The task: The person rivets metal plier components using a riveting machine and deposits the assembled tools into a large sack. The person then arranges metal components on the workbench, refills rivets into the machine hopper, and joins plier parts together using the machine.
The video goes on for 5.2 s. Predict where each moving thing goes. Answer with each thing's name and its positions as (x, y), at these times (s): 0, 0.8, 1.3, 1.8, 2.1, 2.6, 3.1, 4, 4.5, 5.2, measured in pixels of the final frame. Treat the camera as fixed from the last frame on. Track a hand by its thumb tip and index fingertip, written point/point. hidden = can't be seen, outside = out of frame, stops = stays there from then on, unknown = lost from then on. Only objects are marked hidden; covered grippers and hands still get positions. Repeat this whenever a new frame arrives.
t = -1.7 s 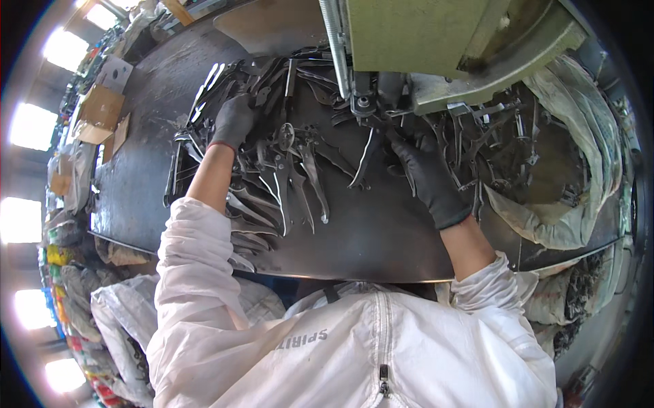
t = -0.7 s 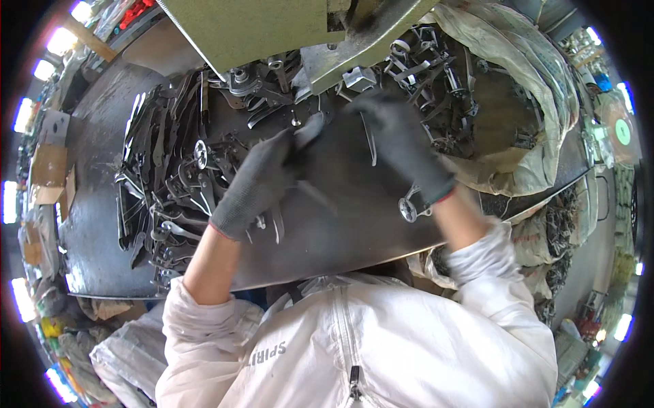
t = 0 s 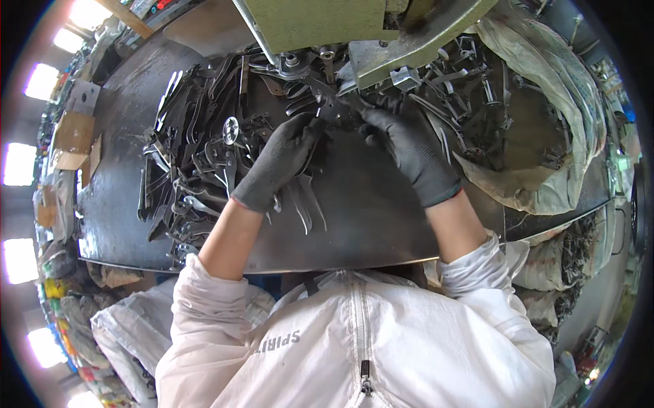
steel plier handle: (315, 128) (312, 138) (325, 150) hidden hidden hidden hidden hidden hidden hidden
forked plier half: (368, 116) (351, 122) (356, 130) hidden hidden hidden hidden hidden hidden hidden
steel plier handle: hidden hidden (204, 84) (319, 137) (305, 139) (312, 119) (314, 139) (339, 143) (351, 143) hidden
forked plier half: hidden hidden hidden hidden (401, 120) (353, 115) (351, 126) (365, 133) (372, 133) hidden
steel plier handle: hidden hidden hidden hidden hidden hidden hidden (239, 97) (282, 172) (293, 136)
left hand: (322, 123)/(328, 127) (245, 77)/(236, 76) (204, 93)/(213, 93) (315, 140)/(327, 136) (309, 146)/(314, 139) (319, 120)/(328, 122) (306, 91)/(311, 80) (259, 99)/(265, 91) (293, 184)/(288, 180) (305, 141)/(301, 144)
right hand: (365, 111)/(359, 107) (345, 119)/(341, 110) (353, 133)/(348, 130) (383, 93)/(406, 84) (415, 84)/(423, 78) (345, 109)/(341, 106) (345, 124)/(339, 115) (350, 123)/(348, 122) (360, 128)/(353, 120) (389, 140)/(393, 129)

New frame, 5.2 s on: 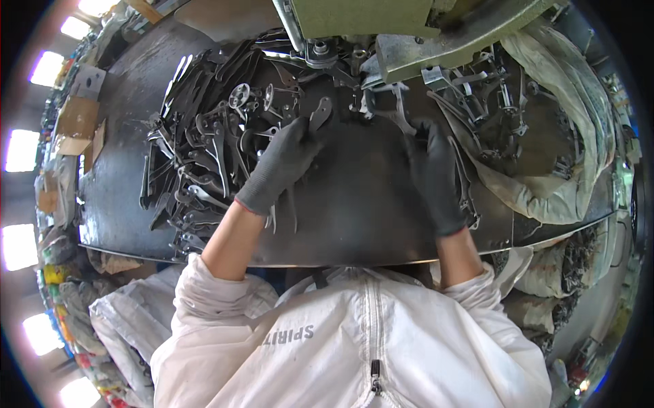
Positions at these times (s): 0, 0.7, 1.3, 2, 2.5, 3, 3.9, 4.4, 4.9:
steel plier handle: (310, 128) (327, 108) (333, 136) hidden hidden hidden hidden hidden hidden
forked plier half: (403, 120) (373, 119) (373, 117) hidden hidden hidden hidden hidden hidden
steel plier handle: hidden hidden hidden (366, 130) (316, 119) (328, 115) (343, 132) (329, 136) (345, 142)
forked plier half: hidden hidden hidden hidden (505, 79) (401, 104) (378, 120) (371, 118) (380, 126)
left hand: (322, 134)/(316, 136) (331, 112)/(333, 107) (278, 64)/(290, 48) (358, 150)/(362, 135) (325, 114)/(329, 127) (336, 111)/(343, 117) (308, 84)/(301, 88) (249, 57)/(246, 53) (234, 43)/(231, 43)
right hand: (408, 137)/(412, 126) (368, 117)/(365, 109) (372, 124)/(366, 114) (424, 82)/(414, 78) (505, 92)/(510, 79) (402, 100)/(393, 97) (374, 127)/(369, 112) (370, 128)/(364, 113) (369, 134)/(366, 121)

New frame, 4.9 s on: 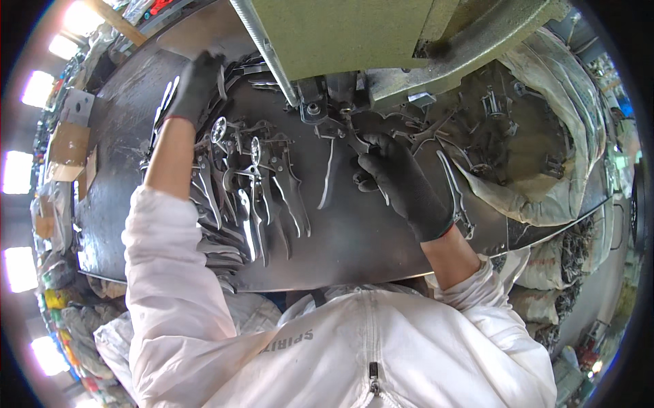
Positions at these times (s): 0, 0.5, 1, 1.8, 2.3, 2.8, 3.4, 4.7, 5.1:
steel plier handle: (221, 84) (337, 150) (299, 139) (321, 158) (333, 170) (298, 159) (319, 208) stops
forked plier half: hidden hidden (394, 131) (361, 140) (363, 148) (342, 150) (319, 183) (319, 183) hidden
steel plier handle: hidden hidden hidden hidden (198, 88) (257, 175) (303, 146) (336, 172) (315, 170)
forked plier half: hidden hidden hidden hidden hidden hidden (390, 126) (362, 149) (357, 149)
left hand: (209, 71)/(206, 70) (338, 189)/(336, 164) (303, 157)/(301, 157) (253, 95)/(245, 88) (200, 106)/(204, 102) (274, 197)/(283, 157) (310, 144)/(317, 148) (197, 96)/(198, 92) (150, 121)/(157, 103)
right hand: (354, 160)/(350, 145) (367, 93)/(359, 107) (397, 143)/(390, 128) (357, 143)/(353, 138) (356, 152)/(351, 146) (350, 145)/(342, 135) (392, 131)/(379, 121) (357, 147)/(352, 149) (351, 153)/(347, 144)

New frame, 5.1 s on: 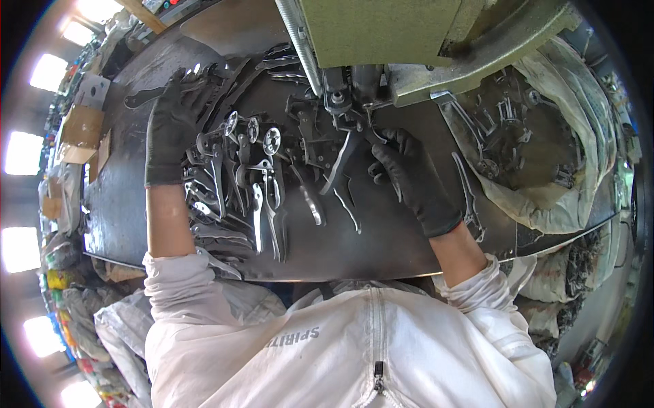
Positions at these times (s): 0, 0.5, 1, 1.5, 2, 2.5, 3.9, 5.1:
steel plier handle: (341, 159) (345, 186) hidden hidden hidden hidden hidden hidden
forked plier half: (382, 143) (363, 174) hidden hidden hidden hidden hidden hidden
steel plier handle: (163, 92) (318, 143) (332, 153) (342, 128) (350, 153) (361, 167) hidden hidden
forked plier half: hidden hidden (415, 125) (390, 135) (387, 140) (390, 151) hidden hidden
steel plier handle: hidden hidden hidden hidden hidden (163, 108) (341, 142) (340, 155)
forked plier half: hidden hidden hidden hidden hidden hidden (409, 128) (378, 138)
left hand: (184, 98)/(192, 83) (308, 183)/(315, 159) (340, 149)/(346, 155) (357, 148)/(357, 146) (164, 147)/(161, 149) (168, 110)/(174, 109) (345, 133)/(349, 133) (240, 83)/(239, 74)
right hand: (376, 147)/(373, 140) (383, 78)/(374, 62) (400, 113)/(396, 104) (381, 130)/(374, 121) (378, 130)/(377, 130) (382, 146)/(375, 148) (408, 119)/(397, 115) (373, 133)/(367, 130)

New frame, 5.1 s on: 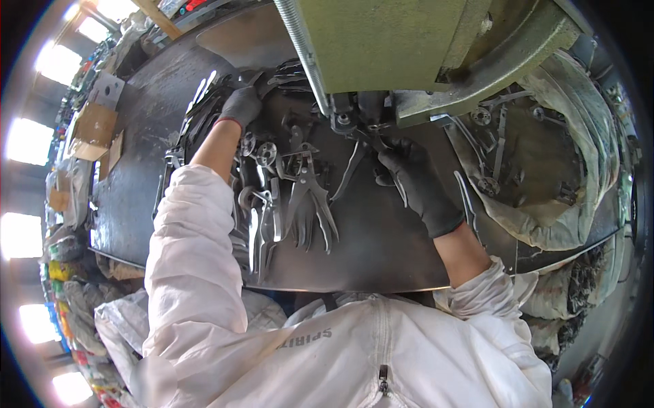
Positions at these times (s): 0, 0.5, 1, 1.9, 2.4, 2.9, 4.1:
steel plier handle: (349, 169) (367, 183) hidden hidden hidden hidden hidden
steel plier handle: hidden (237, 108) (375, 168) (348, 154) (351, 143) (351, 168) hidden
left hand: (259, 93)/(258, 84) (228, 107)/(240, 101) (389, 197)/(390, 187) (355, 150)/(355, 144) (359, 157)/(363, 154) (223, 113)/(222, 102) (349, 176)/(349, 173)
right hand: (382, 150)/(377, 147) (387, 160)/(380, 162) (464, 140)/(479, 121) (390, 156)/(386, 141) (385, 154)/(383, 145) (383, 152)/(381, 146) (531, 178)/(520, 167)

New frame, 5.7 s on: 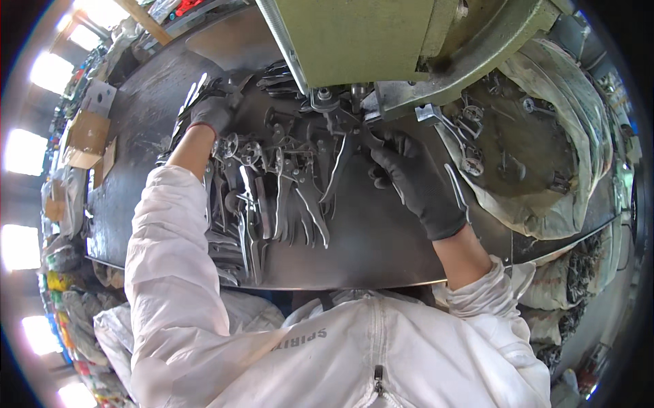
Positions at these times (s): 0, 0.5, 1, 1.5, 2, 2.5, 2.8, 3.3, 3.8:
steel plier handle: hidden (167, 127) (341, 169) (342, 151) (339, 138) (350, 165) (354, 176) hidden hidden
forked plier half: hidden hidden (451, 122) (391, 141) (381, 150) (378, 147) (381, 154) (374, 181) hidden
steel plier handle: hidden hidden hidden hidden hidden hidden (228, 88) (350, 163) (334, 153)
left hand: (228, 109)/(226, 105) (167, 108)/(174, 95) (356, 171)/(357, 162) (350, 146)/(351, 144) (345, 151)/(346, 149) (225, 114)/(224, 112) (231, 90)/(227, 92) (352, 190)/(349, 157) (338, 153)/(339, 157)
right hand: (375, 145)/(369, 141) (373, 160)/(367, 152) (432, 134)/(446, 136) (391, 144)/(383, 133) (374, 147)/(368, 141) (371, 146)/(368, 146) (377, 156)/(372, 152) (374, 160)/(369, 149) (446, 121)/(444, 112)

